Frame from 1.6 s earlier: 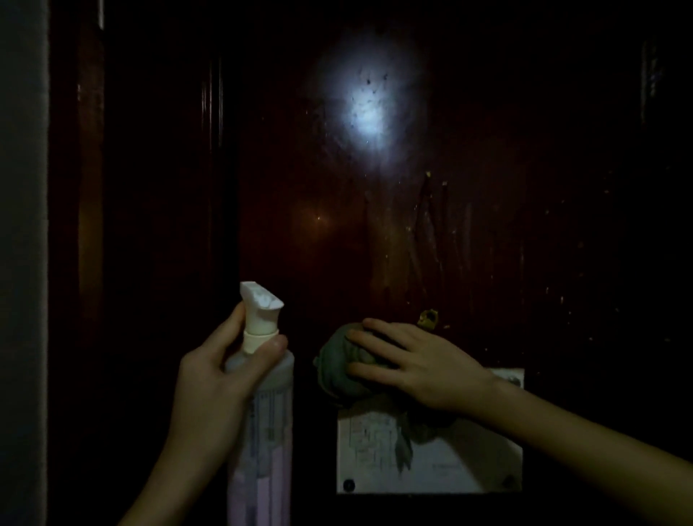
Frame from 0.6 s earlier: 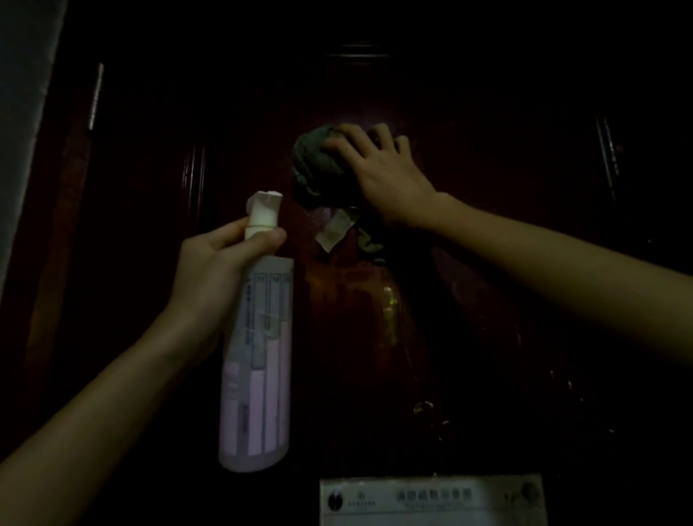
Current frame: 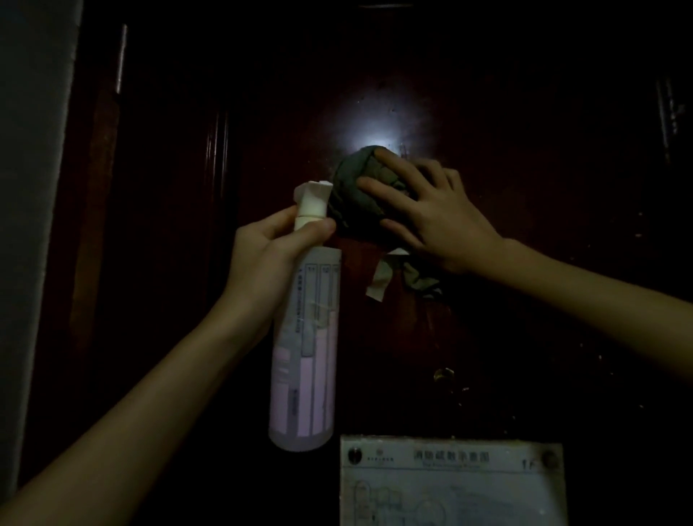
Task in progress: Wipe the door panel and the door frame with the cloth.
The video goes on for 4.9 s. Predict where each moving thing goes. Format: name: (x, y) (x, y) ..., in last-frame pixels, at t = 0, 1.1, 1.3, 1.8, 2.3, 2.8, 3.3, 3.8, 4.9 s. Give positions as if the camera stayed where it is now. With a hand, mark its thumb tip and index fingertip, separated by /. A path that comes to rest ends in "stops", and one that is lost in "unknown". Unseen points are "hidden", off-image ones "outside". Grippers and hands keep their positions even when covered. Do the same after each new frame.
spray bottle with pink label: (307, 322) (365, 426) (371, 401) (373, 388) (376, 345) (345, 363) (328, 356) (360, 348) (446, 404)
green cloth: (374, 202) (436, 387) (435, 375) (453, 363) (458, 311) (490, 385) (449, 296) (495, 283) (533, 415)
left hand: (327, 222)/(329, 207) (385, 321)/(376, 291) (391, 302)/(384, 272) (397, 282)/(374, 255) (390, 244)/(386, 225) (369, 267)/(362, 245) (349, 257)/(347, 237) (381, 250)/(381, 233) (467, 314)/(439, 278)
right hand: (382, 218)/(365, 177) (449, 431)/(436, 366) (440, 405)/(427, 351) (479, 406)/(451, 341) (473, 349)/(456, 285) (486, 438)/(492, 353) (459, 332)/(447, 262) (533, 331)/(494, 252) (568, 444)/(521, 406)

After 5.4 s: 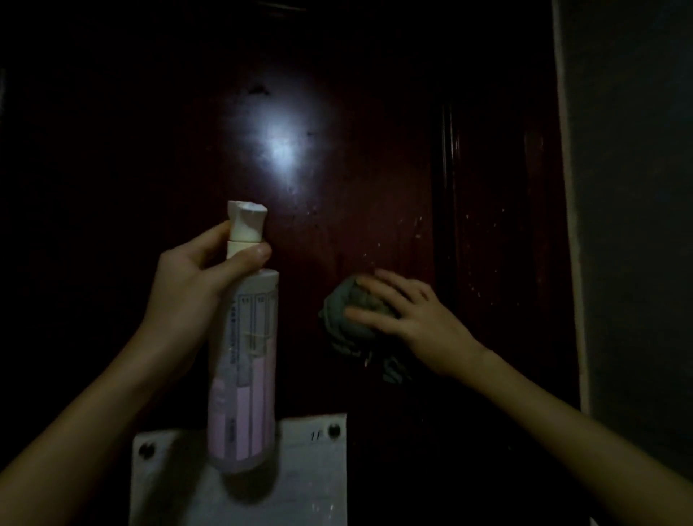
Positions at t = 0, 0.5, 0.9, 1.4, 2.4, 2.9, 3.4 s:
spray bottle with pink label: (245, 338) (261, 339) (310, 369) outside outside outside outside
green cloth: (361, 319) (403, 170) (404, 299) (408, 452) outside (372, 397) outside
left hand: (265, 252)/(258, 219) (284, 258)/(284, 232) (321, 295)/(322, 279) (315, 467)/(302, 427) outside outside/(288, 511) outside
right hand: (388, 332)/(350, 303) (411, 191)/(408, 143) (413, 327)/(411, 277) (403, 488)/(418, 434) outside/(367, 509) (366, 409)/(368, 363) outside

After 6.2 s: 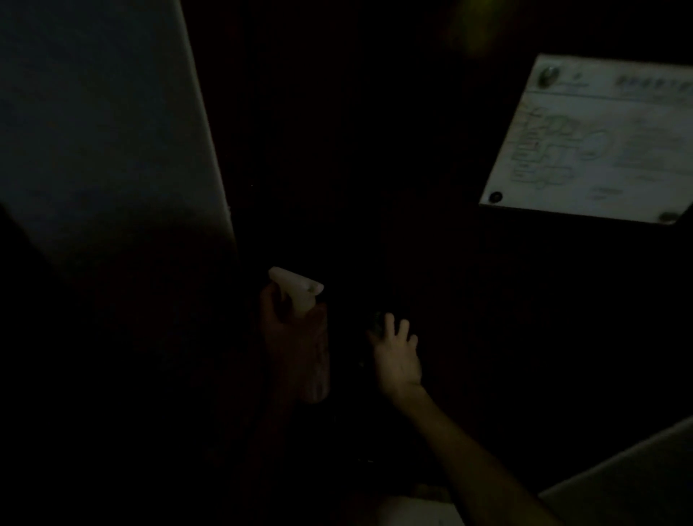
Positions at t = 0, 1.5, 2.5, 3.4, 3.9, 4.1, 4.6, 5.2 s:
spray bottle with pink label: (312, 336) outside outside outside outside outside outside outside
green cloth: (384, 329) hidden outside outside outside outside hidden outside

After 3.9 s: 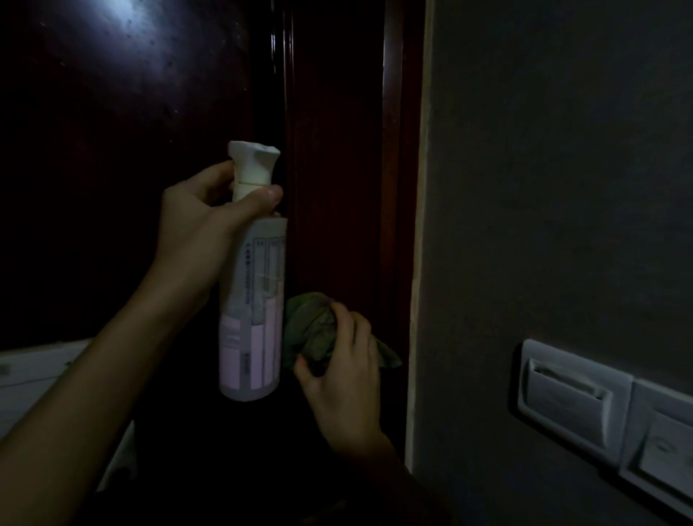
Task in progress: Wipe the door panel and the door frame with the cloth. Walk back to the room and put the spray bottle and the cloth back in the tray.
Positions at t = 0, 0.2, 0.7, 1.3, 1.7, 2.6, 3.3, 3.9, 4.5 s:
spray bottle with pink label: (253, 273) (239, 261) (183, 150) outside hidden hidden hidden hidden hidden
green cloth: (319, 333) (311, 326) (321, 2) (105, 85) outside outside hidden hidden hidden
left hand: (274, 182)/(265, 157) (259, 168)/(250, 142) (181, 12)/(186, 36) outside unknown
right hand: (295, 357)/(329, 298) (294, 352)/(318, 288) (303, 3)/outside (82, 118)/(83, 16) outside outside unknown

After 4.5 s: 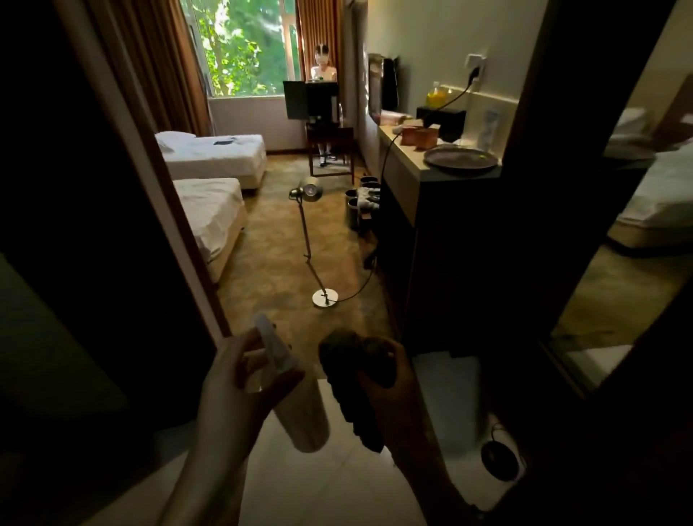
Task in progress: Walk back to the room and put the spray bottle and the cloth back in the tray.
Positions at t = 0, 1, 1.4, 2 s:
spray bottle with pink label: (292, 388) (376, 138) (415, 115) (446, 114)
green cloth: (355, 376) (416, 155) (453, 138) (466, 136)
left hand: (295, 368)/(271, 330) (384, 128)/(384, 115) (420, 103)/(421, 85) (456, 101)/(464, 90)
right hand: (346, 369)/(363, 345) (416, 157)/(424, 147) (453, 132)/(466, 130) (466, 136)/(475, 131)

